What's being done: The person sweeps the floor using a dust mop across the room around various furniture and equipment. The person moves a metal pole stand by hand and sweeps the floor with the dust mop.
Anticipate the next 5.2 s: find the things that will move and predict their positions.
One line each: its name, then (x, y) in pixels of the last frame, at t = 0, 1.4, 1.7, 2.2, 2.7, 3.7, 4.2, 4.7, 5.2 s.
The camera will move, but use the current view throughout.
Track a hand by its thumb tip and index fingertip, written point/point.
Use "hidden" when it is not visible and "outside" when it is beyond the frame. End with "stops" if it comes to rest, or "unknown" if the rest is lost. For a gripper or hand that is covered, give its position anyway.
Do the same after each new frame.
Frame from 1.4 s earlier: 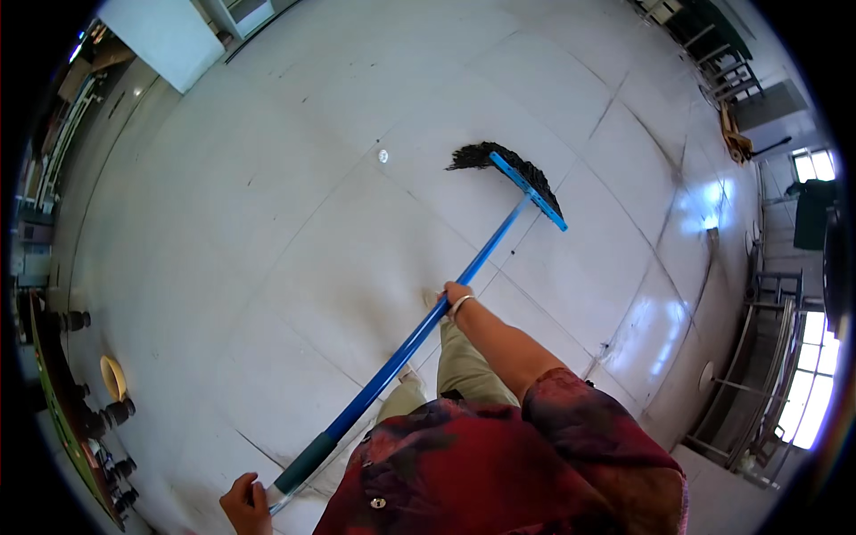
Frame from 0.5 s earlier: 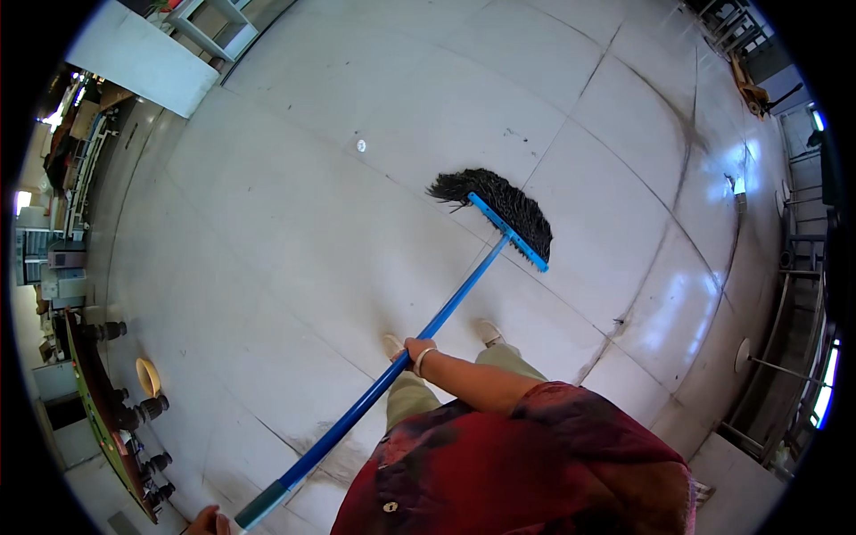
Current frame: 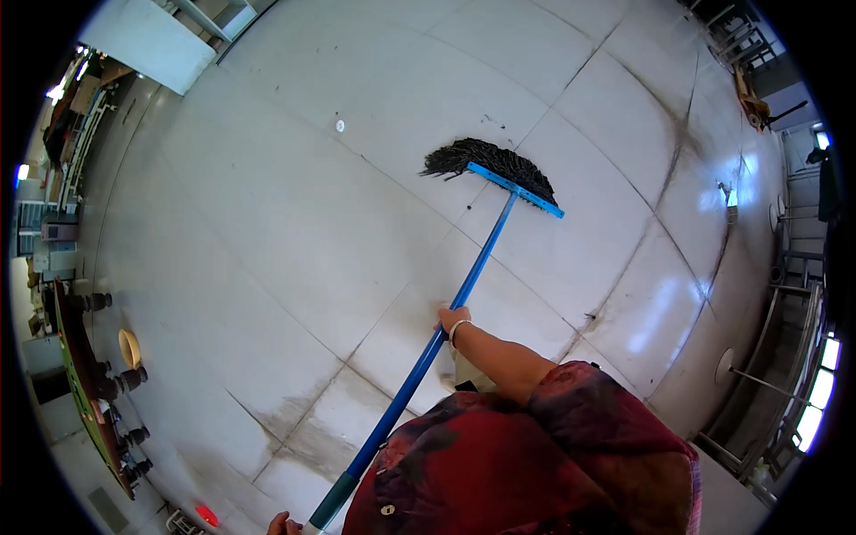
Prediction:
blue-handled dust mop with black strings: (468, 285) (621, 255) (636, 195) (639, 193) (625, 320) (544, 182) (490, 195) (392, 118) (323, 117)
left hand: (290, 520)/(288, 515) (542, 493)/(525, 484) (606, 366)/(590, 359) (626, 423)/(608, 403) outside unknown
right hand: (442, 311)/(441, 319) (571, 278)/(570, 283) (602, 210)/(600, 213) (592, 207)/(593, 214) (584, 333)/(584, 336) (559, 224)/(565, 224) (522, 249)/(522, 249) (403, 182)/(409, 189) (329, 199)/(335, 204)

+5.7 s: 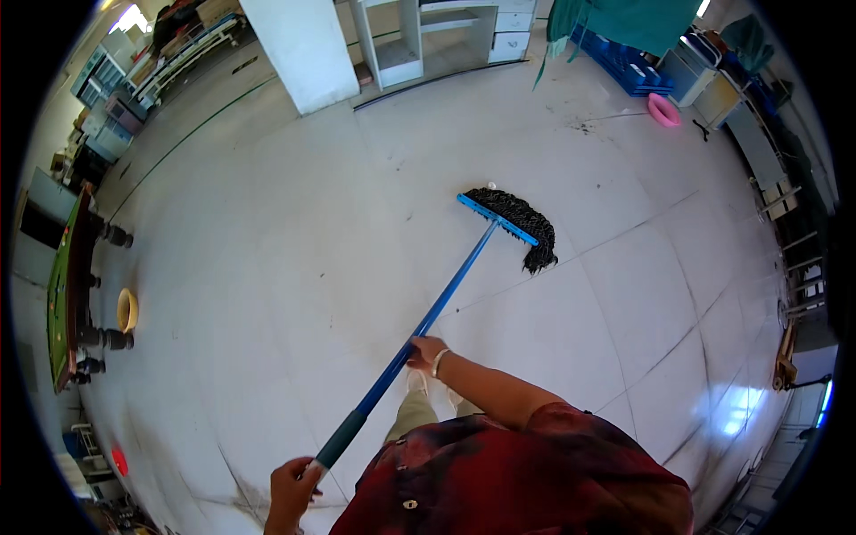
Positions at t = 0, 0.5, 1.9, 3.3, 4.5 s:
blue-handled dust mop with black strings: (439, 305) (477, 204) (524, 266) (444, 480) (340, 533)
left hand: (319, 470)/(318, 466) (390, 298)/(386, 298) (432, 416)/(417, 417) (696, 367)/(695, 383) outside
right hand: (414, 339)/(412, 341) (507, 342)/(503, 343) (528, 238)/(529, 239) (493, 457)/(495, 457) (377, 505)/(378, 504)

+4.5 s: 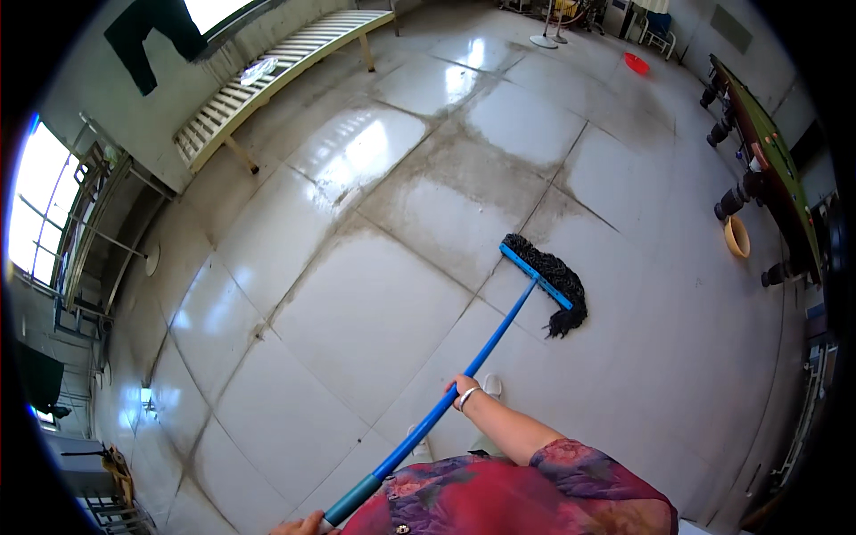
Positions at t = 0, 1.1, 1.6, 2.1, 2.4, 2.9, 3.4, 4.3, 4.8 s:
blue-handled dust mop with black strings: (479, 361) (608, 194) (649, 154) (662, 128) (666, 102) (675, 109) (728, 142) (708, 135) (654, 60)
left hand: (332, 530)/(321, 517) (540, 233)/(529, 234) (627, 143)/(620, 148) (636, 88)/(636, 93) (626, 39)/(626, 42) outside/(622, 1) (717, 60)/(716, 59) (690, 68)/(689, 70) outside
right hand: (451, 379)/(452, 379) (575, 221)/(573, 224) (622, 172)/(619, 177) (637, 141)/(633, 144) (643, 115)/(641, 115) (652, 113)/(652, 114) (710, 179)/(709, 180) (713, 205)/(714, 203) (657, 99)/(653, 97)

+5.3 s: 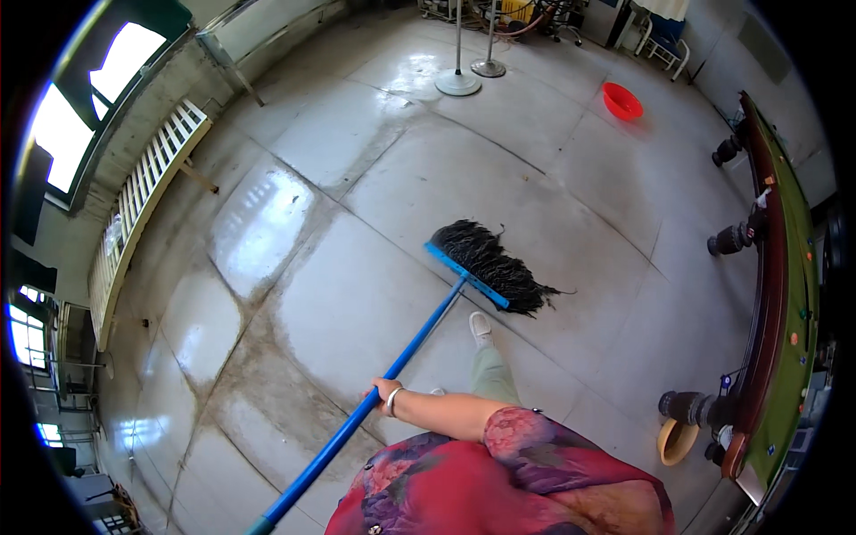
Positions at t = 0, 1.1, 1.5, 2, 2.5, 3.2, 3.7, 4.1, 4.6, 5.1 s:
blue-handled dust mop with black strings: (404, 357) (532, 223) (541, 280) (491, 307) (463, 338) (324, 398) (274, 382) (205, 355) (145, 289) (128, 265)
left hand: outside (419, 257)/(408, 240) (444, 397)/(438, 306) unknown
right hand: (372, 381)/(372, 385) (558, 215)/(559, 220) (539, 242)/(544, 244) (494, 280)/(497, 278) (470, 300)/(474, 300) (331, 359)/(336, 359) (334, 421)/(333, 416) (240, 377)/(243, 374) (227, 260)/(231, 263) (237, 186)/(236, 188)

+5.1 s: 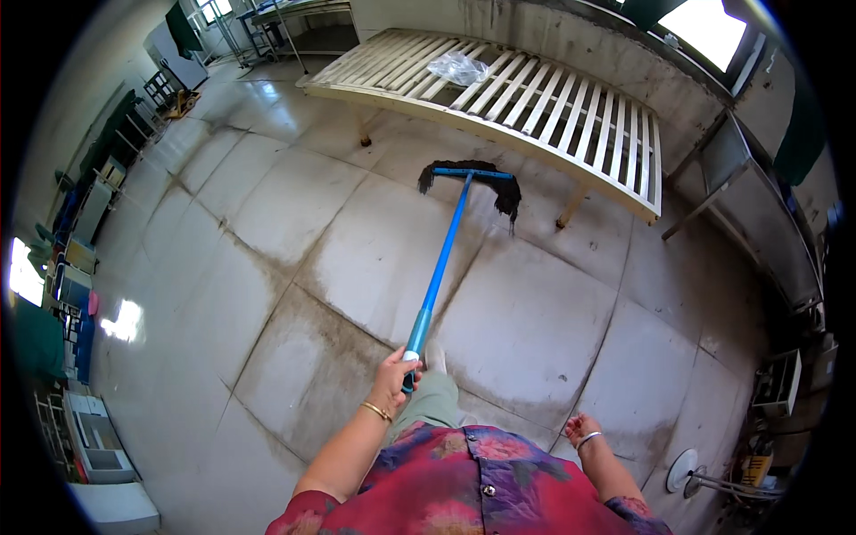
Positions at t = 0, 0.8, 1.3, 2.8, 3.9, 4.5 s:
blue-handled dust mop with black strings: (444, 254) (440, 149) (420, 264) (328, 155) (333, 134) (362, 115)
left hand: (417, 362)/(415, 349) (405, 217)/(406, 214) (319, 495)/(320, 494) (251, 236)/(254, 240) (205, 171)/(205, 183) (321, 159)/(318, 163)
right hand: (580, 416)/(577, 417) (578, 337)/(577, 338) (553, 259)/(552, 259) (383, 186)/(384, 200) (336, 178)/(337, 181) (372, 152)/(370, 159)

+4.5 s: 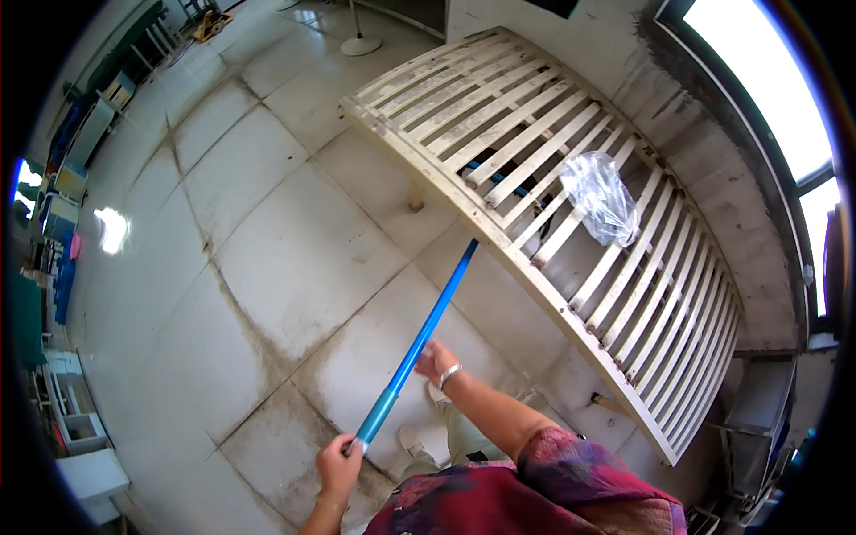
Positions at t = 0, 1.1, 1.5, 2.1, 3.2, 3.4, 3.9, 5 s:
blue-handled dust mop with black strings: (439, 308) (427, 283) (458, 270) (523, 332) (493, 307) (449, 308) (474, 362) (515, 505)
left hand: (359, 446)/(353, 439) (323, 444)/(312, 426) (351, 372)/(348, 349) (437, 347)/(447, 329) (319, 410)/(313, 385) unknown
right hand: (433, 342)/(426, 346) (391, 318)/(391, 323) (444, 273)/(445, 273) (543, 325)/(540, 325) (464, 315)/(467, 319) (410, 322)/(419, 324) (415, 387)/(424, 386) (470, 482)/(469, 483)

